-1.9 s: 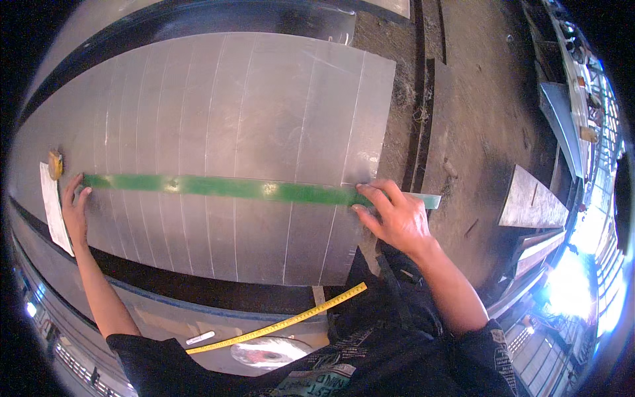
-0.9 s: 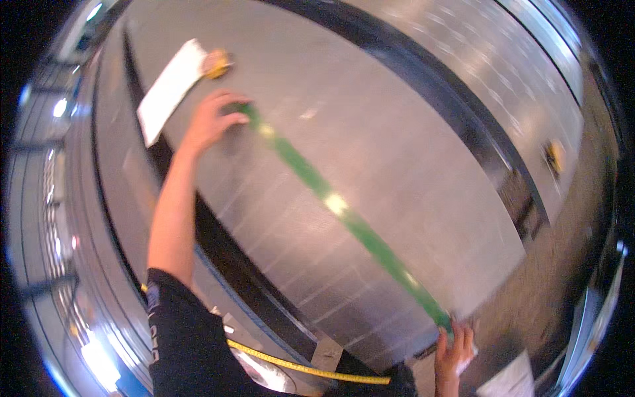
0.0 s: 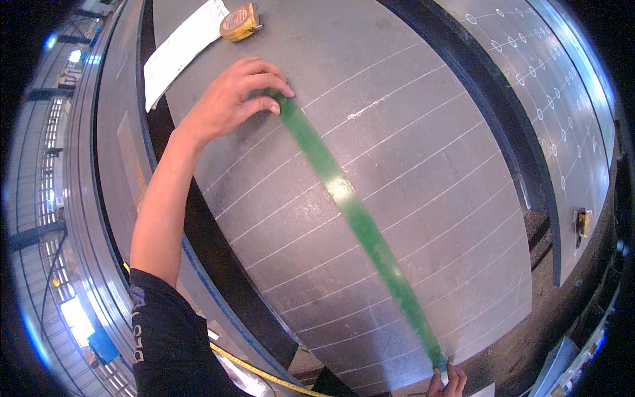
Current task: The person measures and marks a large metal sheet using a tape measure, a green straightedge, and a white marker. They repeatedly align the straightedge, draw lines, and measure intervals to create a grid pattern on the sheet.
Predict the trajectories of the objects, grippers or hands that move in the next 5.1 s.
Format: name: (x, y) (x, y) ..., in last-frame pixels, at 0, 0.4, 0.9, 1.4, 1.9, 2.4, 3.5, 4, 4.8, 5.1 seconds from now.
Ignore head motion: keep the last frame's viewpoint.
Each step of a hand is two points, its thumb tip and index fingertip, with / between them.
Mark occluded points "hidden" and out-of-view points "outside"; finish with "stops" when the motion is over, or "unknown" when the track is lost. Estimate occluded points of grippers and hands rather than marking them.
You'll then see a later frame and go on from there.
green straightedge strip: (342, 194) (343, 191) (346, 191) (357, 204) (382, 261) (389, 280) (390, 270) (384, 241) (373, 218) (372, 213)
small white chalk marker: hidden hidden hidden hidden hidden hidden hidden (456, 333) (305, 89) (308, 101)
left hand: (276, 107)/(286, 91) (276, 108)/(286, 91) (277, 107)/(288, 90) (279, 106)/(290, 91) (286, 113)/(284, 97) (276, 99)/(265, 72) (321, 162)/(282, 107) (342, 187)/(292, 109) (354, 192)/(308, 118) (353, 186)/(307, 118)
right hand: (436, 374)/(450, 367) (438, 373)/(452, 367) (439, 373)/(452, 366) (438, 370)/(451, 362) (432, 368)/(445, 358) (428, 364)/(443, 357) (431, 361)/(443, 352) (446, 343)/(460, 315) (316, 93)/(317, 82) (322, 106)/(321, 99)

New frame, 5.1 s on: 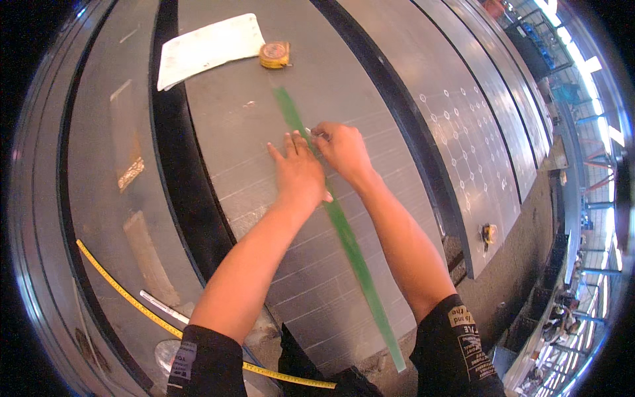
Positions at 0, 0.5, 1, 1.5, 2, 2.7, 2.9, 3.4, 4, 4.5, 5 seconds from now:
green straightedge strip: (335, 215) (340, 229) (337, 234) (331, 237) (326, 238) (354, 263) (347, 282) (345, 358) outside (159, 353) (154, 332)
yellow measuring tape strip: (177, 331) (177, 331) (177, 331) (177, 331) (177, 331) (177, 331) (177, 331) (177, 331) (177, 331) (177, 331) (189, 348)
small white chalk marker: (310, 132) (345, 213) (376, 288) (385, 303) (385, 314) (380, 353) (378, 362) (384, 391) (427, 364) hidden hidden
right hand: (320, 138)/(317, 133) (353, 224)/(351, 216) (384, 298)/(383, 293) (394, 312)/(392, 304) (390, 326)/(390, 318) (391, 354)/(391, 357) (376, 366)/(379, 368) outside (419, 369)/(420, 364) (360, 376)/(362, 371) (320, 365)/(328, 354)

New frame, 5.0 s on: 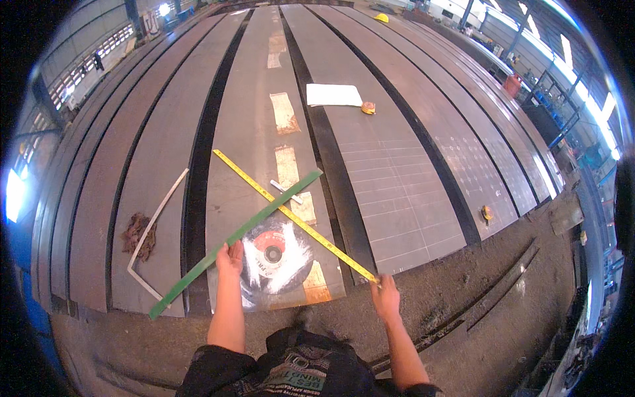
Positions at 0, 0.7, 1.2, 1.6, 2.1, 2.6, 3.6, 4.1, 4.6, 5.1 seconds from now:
green straightedge strip: (233, 238) (223, 224) stops
yellow measuring tape strip: (293, 217) (356, 279) (425, 312) (414, 260) (413, 249) (414, 250) (415, 249) (415, 249) (415, 248) (399, 265)
left hand: (223, 243)/(229, 242) (295, 279)/(286, 269) (405, 314)/(396, 299) (369, 269)/(367, 266) (368, 263)/(367, 259) (366, 264)/(364, 260) (369, 263)/(365, 259) (369, 263)/(365, 260) stops
right hand: (372, 284)/(379, 278) (419, 332)/(418, 328) (485, 323)/(485, 322) (473, 249)/(472, 244) (465, 232)/(465, 230) (466, 231)/(464, 229) (466, 231)/(466, 229) (466, 231)/(466, 230) (467, 231)/(465, 227) (461, 253)/(457, 249)

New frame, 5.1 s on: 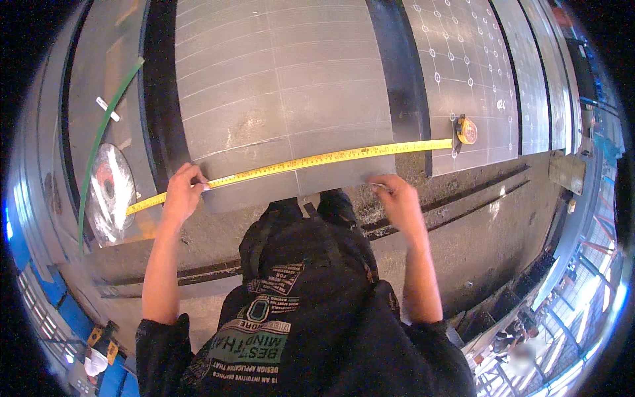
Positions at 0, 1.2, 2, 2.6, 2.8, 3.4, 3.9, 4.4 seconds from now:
yellow measuring tape strip: (285, 167) (268, 169) (258, 173) (258, 173) (258, 172) (260, 171) (271, 172) (274, 170)
small white chalk marker: (376, 185) (409, 147) (405, 143) (405, 144) (405, 143) (409, 140) (347, 175) (342, 166)
right hand: (379, 187)/(375, 177) (403, 150)/(407, 144) (396, 146)/(402, 138) (395, 147)/(401, 142) (395, 147)/(401, 142) (400, 143)/(405, 136) (349, 178)/(353, 174) (342, 170)/(351, 171)

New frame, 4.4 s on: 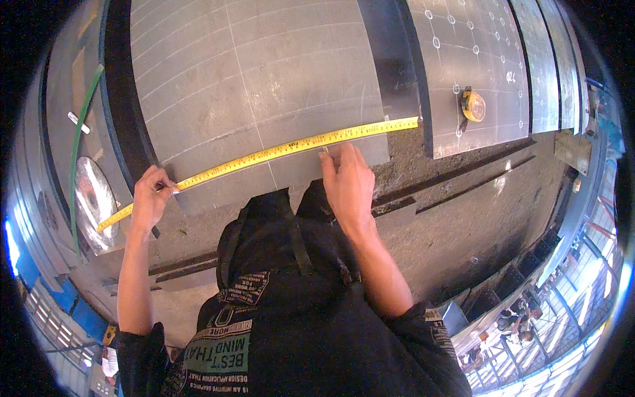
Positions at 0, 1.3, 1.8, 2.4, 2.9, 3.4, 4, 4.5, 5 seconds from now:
yellow measuring tape strip: (253, 159) (235, 166) (220, 172) (216, 173) (218, 171) (215, 134) stops
small white chalk marker: (324, 152) (266, 182) (233, 180) (235, 180) (276, 169) (344, 83) (338, 75) (337, 73) (341, 70)
left hand: (171, 190)/(165, 185) (179, 189)/(170, 184) (180, 187)/(172, 183) (181, 188)/(174, 184) (179, 185)/(173, 182) (169, 154)/(163, 150) (162, 157)/(156, 152) stops
right hand: (325, 156)/(336, 156) (270, 188)/(278, 181) (233, 187)/(245, 180) (232, 184)/(243, 178) (278, 178)/(281, 170) (353, 97)/(348, 82) (341, 94)/(342, 88) (341, 93)/(342, 87) (343, 88)/(343, 82)

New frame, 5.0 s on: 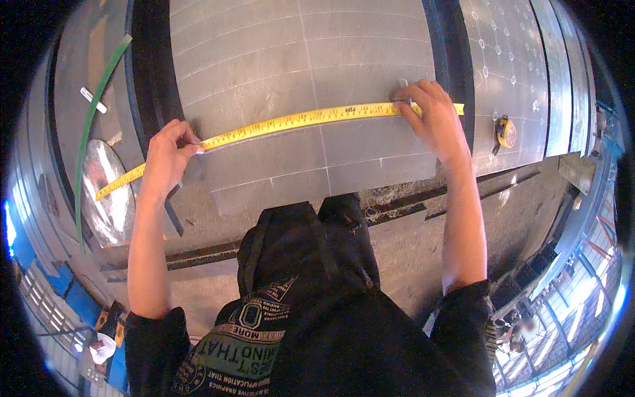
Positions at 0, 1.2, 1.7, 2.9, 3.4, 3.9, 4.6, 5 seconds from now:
yellow measuring tape strip: (270, 126) (285, 128) (283, 128) (249, 134) (249, 133) (250, 120) (229, 122) (223, 107)
small white chalk marker: (404, 84) (375, 126) (398, 149) (270, 141) hidden hidden hidden hidden
left hand: (196, 150)/(188, 144) (189, 153)/(182, 147) (189, 154)/(182, 147) (203, 146)/(196, 143) (204, 147)/(196, 142) (196, 143)/(189, 138) (171, 203)/(161, 202) (161, 178)/(151, 175)
right hand: (404, 103)/(404, 96) (377, 134)/(383, 134) (399, 152)/(407, 151) (270, 147)/(282, 145) (288, 178)/(296, 175) (368, 215)/(375, 211) (380, 240)/(381, 237) (384, 213)/(381, 215)

